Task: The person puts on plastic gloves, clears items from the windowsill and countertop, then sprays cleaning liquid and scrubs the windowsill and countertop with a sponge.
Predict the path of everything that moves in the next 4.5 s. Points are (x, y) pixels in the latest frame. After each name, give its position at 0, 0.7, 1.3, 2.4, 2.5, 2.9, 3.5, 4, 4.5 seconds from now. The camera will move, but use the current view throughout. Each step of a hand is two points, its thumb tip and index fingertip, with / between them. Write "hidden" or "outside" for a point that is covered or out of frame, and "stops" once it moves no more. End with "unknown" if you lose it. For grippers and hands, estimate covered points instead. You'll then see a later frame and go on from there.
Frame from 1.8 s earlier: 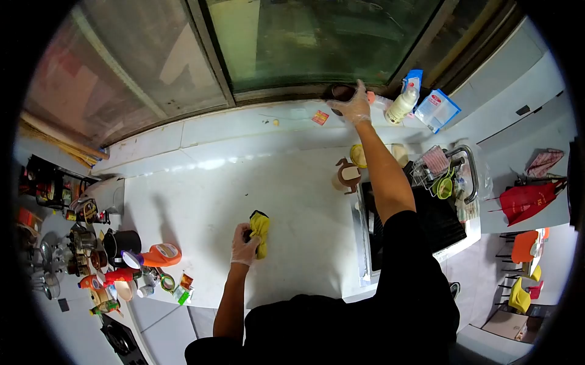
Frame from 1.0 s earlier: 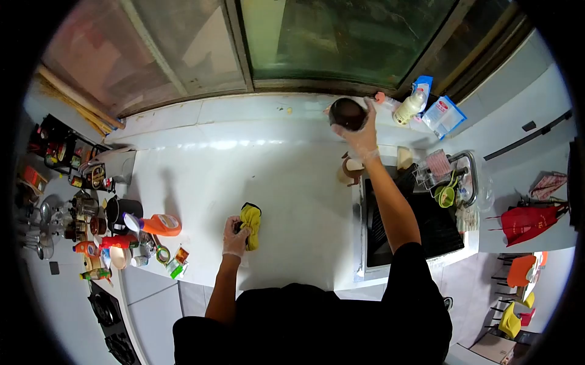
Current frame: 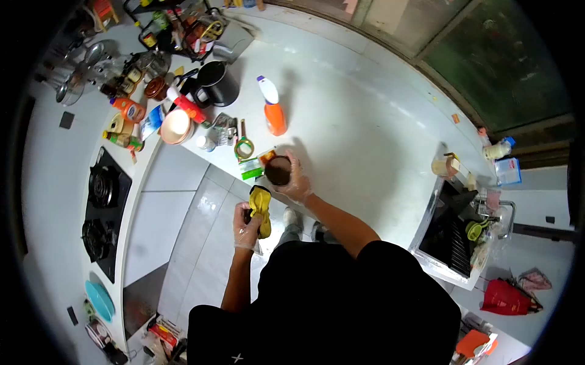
yellow and black cloth: (261, 209) (399, 178) (417, 172) (412, 179) (414, 180) (402, 184) (357, 202) (383, 190) (448, 200)
small orange packet: (455, 119) (455, 119) (455, 119) (455, 119) (456, 116) (431, 141) stops
clear plastic wrapper: hidden hidden (468, 116) (464, 127) (465, 127) (474, 126) hidden hidden hidden
left hand: (260, 217)/(252, 206) (395, 182)/(396, 170) (415, 173)/(414, 164) (410, 181)/(409, 171) (412, 181)/(410, 171) (400, 186)/(398, 175) (346, 209)/(348, 195) (376, 193)/(381, 182) (446, 201)/(448, 192)
right hand: (273, 188)/(290, 152) (450, 154)/(460, 145) (467, 118)/(465, 116) (465, 137)/(465, 137) (467, 139)/(467, 139) (471, 139)/(468, 140) (345, 185)/(343, 181) (402, 180)/(398, 178) (480, 176)/(483, 175)

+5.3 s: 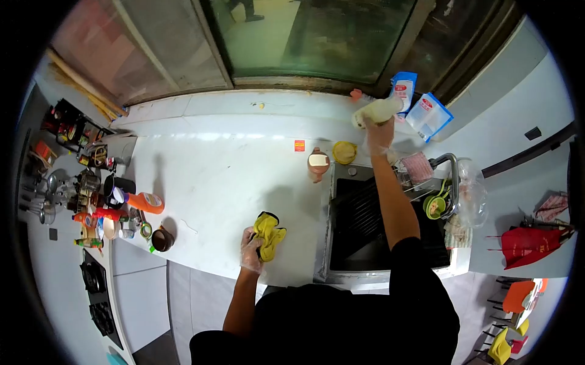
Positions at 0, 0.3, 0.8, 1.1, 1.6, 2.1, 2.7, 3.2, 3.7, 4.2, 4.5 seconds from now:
yellow and black cloth: (268, 235) (242, 255) (207, 291) (205, 289) (258, 249) (316, 216) (296, 241) (226, 291) (215, 293) (260, 261) (299, 241)
cream plastic bottle: (377, 112) (291, 186) (202, 255) (170, 245) stops
pink bottle brush: (363, 97) (363, 97) (363, 97) (363, 97) (363, 97) (370, 101) (344, 110) (234, 249) (200, 245) stops
left hand: (261, 242)/(259, 229) (236, 261)/(233, 251) (205, 297)/(199, 289) (203, 295)/(198, 286) (252, 254)/(250, 243) (310, 223)/(308, 210) (289, 248)/(286, 234) (222, 299)/(218, 290) (213, 300)/(209, 290) (251, 269)/(254, 255) (291, 249)/(292, 234)
right hand: (364, 115)/(380, 109) (277, 202)/(289, 182) (200, 264)/(198, 246) (188, 255)/(185, 233) (302, 219)/(303, 212) (386, 118)/(389, 109) (365, 123)/(368, 123) (250, 256)/(253, 251) (215, 252)/(216, 244) (301, 217)/(302, 210) (362, 146)/(365, 140)

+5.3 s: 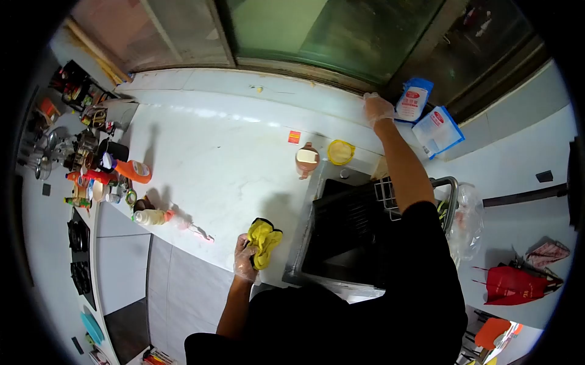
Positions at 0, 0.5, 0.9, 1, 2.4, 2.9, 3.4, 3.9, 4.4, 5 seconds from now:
yellow and black cloth: (263, 242) (218, 260) (197, 272) (198, 272) (320, 210) (301, 210) (277, 225) (205, 284) (188, 292) (182, 287)
pink and white toothbrush: (367, 96) (271, 209) (206, 229) (211, 228) stops
blue and white pouch: (438, 131) (438, 131) (438, 131) (438, 131) (425, 119) (394, 108) (391, 115) (216, 242) (168, 246) (169, 227)
blue and white pouch: (413, 99) (413, 99) (413, 99) (413, 99) (413, 99) (413, 94) (410, 103) (217, 224) (169, 232) (167, 210)
left hand: (256, 250)/(253, 236) (211, 268)/(208, 258) (192, 279)/(189, 269) (192, 279)/(190, 269) (309, 215)/(317, 200) (290, 216)/(295, 201) (264, 233)/(270, 218) (201, 292)/(197, 281) (187, 299)/(182, 291) (181, 293)/(177, 285)
right hand: (368, 100)/(367, 98) (264, 209)/(266, 209) (213, 231)/(217, 225) (214, 232)/(218, 225) (427, 123)/(429, 129) (407, 104)/(408, 105) (409, 110)/(405, 115) (225, 230)/(228, 230) (171, 237)/(177, 236) (173, 219)/(179, 214)

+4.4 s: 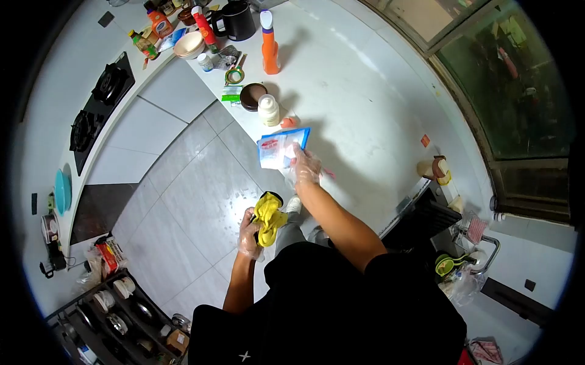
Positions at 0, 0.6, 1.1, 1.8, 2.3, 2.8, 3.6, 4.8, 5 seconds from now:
yellow and black cloth: (269, 218) (268, 208) (286, 203) (399, 201) (484, 206) (472, 199) (463, 207) (338, 215) (287, 210)
blue and white pouch: (282, 151) (284, 133) (289, 138) stops
blue and white pouch: (294, 138) (295, 116) stops
black tape roll: (494, 203) (494, 203) (494, 203) (494, 203) (494, 203) (494, 203) (490, 200) (383, 198) (320, 184)
left hand: (262, 226)/(260, 212) (261, 215)/(261, 202) (278, 210)/(279, 197) (391, 202)/(399, 192) (482, 204)/(484, 199) (472, 198)/(470, 190) (463, 207)/(461, 199) (329, 220)/(331, 203) (277, 216)/(281, 200)
right hand: (293, 144)/(293, 149) (294, 129)/(299, 129) (308, 149)/(318, 139) (420, 181)/(423, 177) (515, 202)/(516, 199) (485, 211)/(491, 197) (482, 206)/(488, 198) (377, 214)/(388, 190) (316, 198)/(328, 176)

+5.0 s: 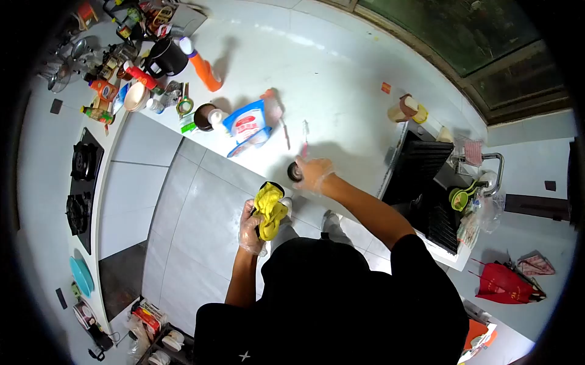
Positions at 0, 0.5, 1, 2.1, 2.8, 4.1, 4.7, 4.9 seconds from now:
yellow and black cloth: (270, 210) (252, 208) (261, 196) (342, 96) (268, 51) outside outside outside
black tape roll: (295, 172) (276, 159) stops
orange spray bottle: (203, 69) (203, 69) (203, 69) (203, 69) (204, 67) (196, 59) (197, 55) (202, 58)
left hand: (263, 218)/(261, 204) (242, 215)/(244, 200) (249, 203)/(255, 186) (288, 106)/(291, 88) (203, 59)/(188, 47) (190, 40)/(193, 42) (196, 36)/(195, 38) (204, 40)/(204, 42)
right hand: (296, 186)/(301, 161) (286, 165)/(283, 152) (292, 174)/(288, 155) (370, 88)/(356, 81) (290, 44)/(286, 40) outside outside (246, 0)/outside

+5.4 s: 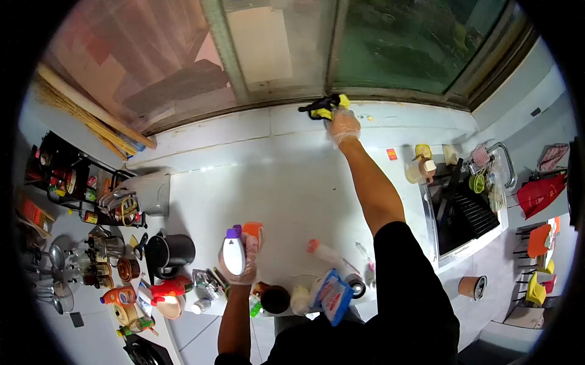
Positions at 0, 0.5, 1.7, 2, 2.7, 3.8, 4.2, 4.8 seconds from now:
yellow and black cloth: (325, 107) (322, 110) (375, 109) (391, 108) (443, 111) (461, 117) (458, 117) (444, 113)
orange spray bottle: (242, 245) (303, 253) (452, 219) (447, 222) (450, 206) (457, 201) (447, 205) (445, 206)
left hand: (253, 239)/(246, 236) (293, 250)/(282, 244) (438, 220)/(431, 214) (435, 223)/(429, 220) (435, 206)/(429, 206) (442, 204)/(439, 204) (434, 207)/(429, 206) (432, 210)/(427, 208)
right hand: (329, 121)/(336, 114) (331, 123)/(329, 115) (390, 117)/(385, 112) (405, 117)/(401, 111) (452, 119)/(451, 114) (462, 115)/(462, 115) (469, 102)/(461, 104) (444, 112)/(455, 106)

